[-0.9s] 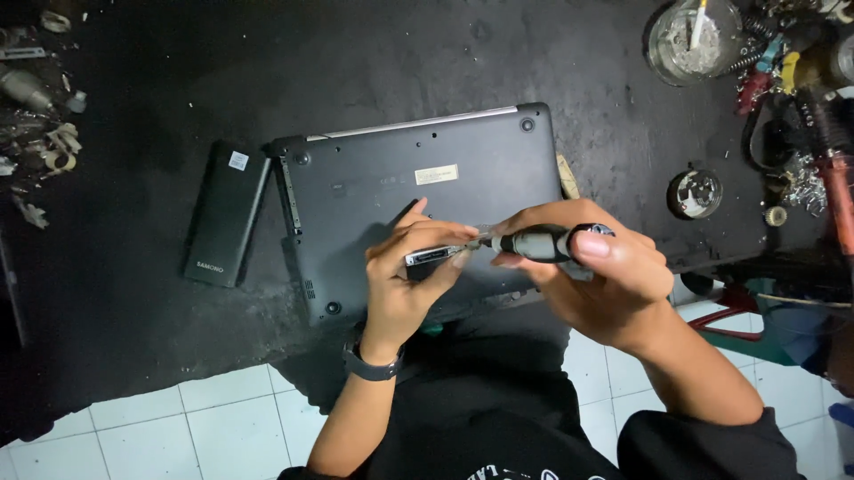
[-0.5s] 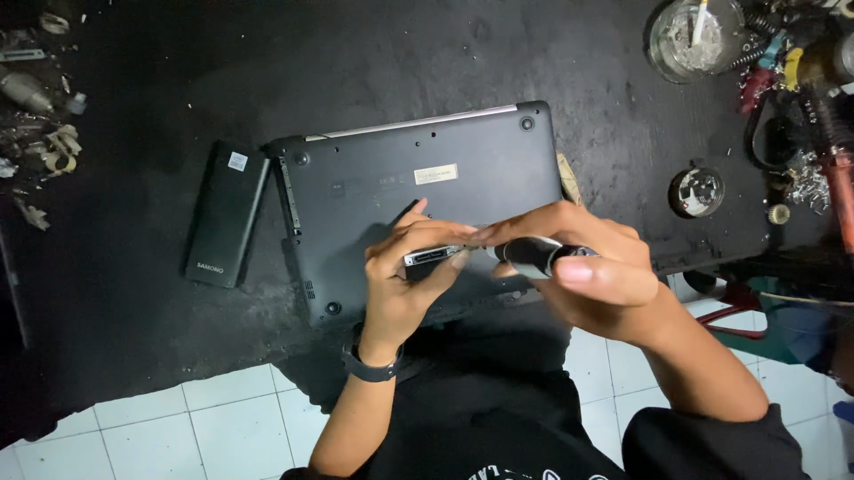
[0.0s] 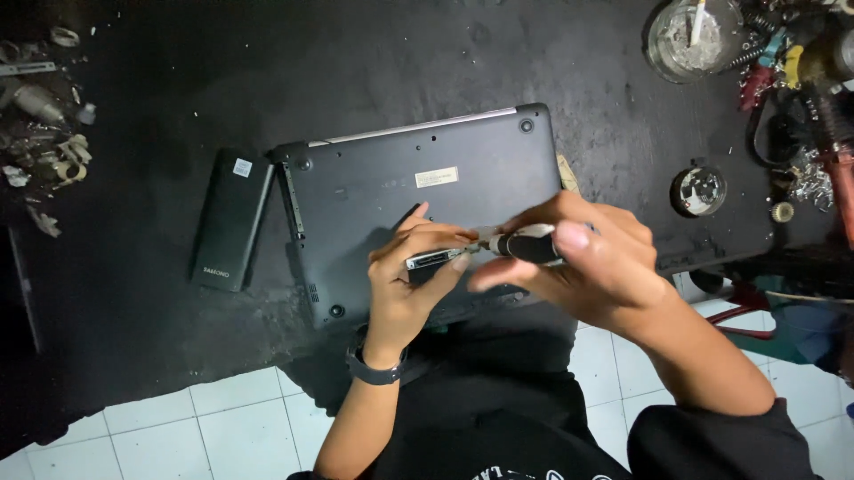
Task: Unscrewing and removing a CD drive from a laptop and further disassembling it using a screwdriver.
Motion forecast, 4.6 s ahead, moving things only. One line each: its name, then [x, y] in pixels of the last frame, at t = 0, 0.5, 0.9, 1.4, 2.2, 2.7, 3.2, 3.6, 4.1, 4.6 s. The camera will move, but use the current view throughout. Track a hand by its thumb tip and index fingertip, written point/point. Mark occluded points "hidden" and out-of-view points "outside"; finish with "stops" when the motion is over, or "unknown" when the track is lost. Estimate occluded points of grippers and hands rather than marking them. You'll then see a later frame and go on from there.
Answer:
right hand: [475, 275]/[567, 229] [490, 253]/[527, 228] [534, 239]/[555, 237] [520, 262]/[549, 231] [505, 240]/[549, 246] [534, 250]/[536, 257] [508, 254]/[551, 264] [494, 250]/[550, 257] [492, 248]/[567, 264] [495, 244]/[551, 254]

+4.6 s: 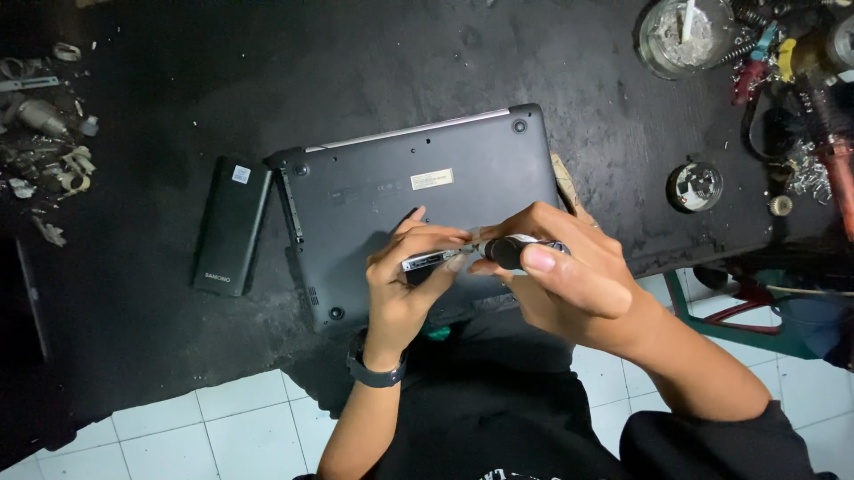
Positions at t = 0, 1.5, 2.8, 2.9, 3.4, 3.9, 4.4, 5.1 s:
black and silver screwdriver: [510, 251] [545, 197] [544, 13] [544, 15] [533, 18] [523, 24] stops
silver CD drive: [434, 260] [481, 260] [416, 228] stops
left hand: [460, 258]/[461, 246] [448, 266]/[458, 240] [402, 283]/[343, 216] [397, 276]/[345, 209] [392, 264]/[364, 215] [80, 291]/[52, 280] [22, 292]/outside [27, 301]/outside
right hand: [484, 242]/[533, 249] [541, 234]/[531, 252] [515, 16]/outside [516, 16]/outside [506, 25]/outside [496, 29]/outside [493, 32]/outside [494, 33]/outside

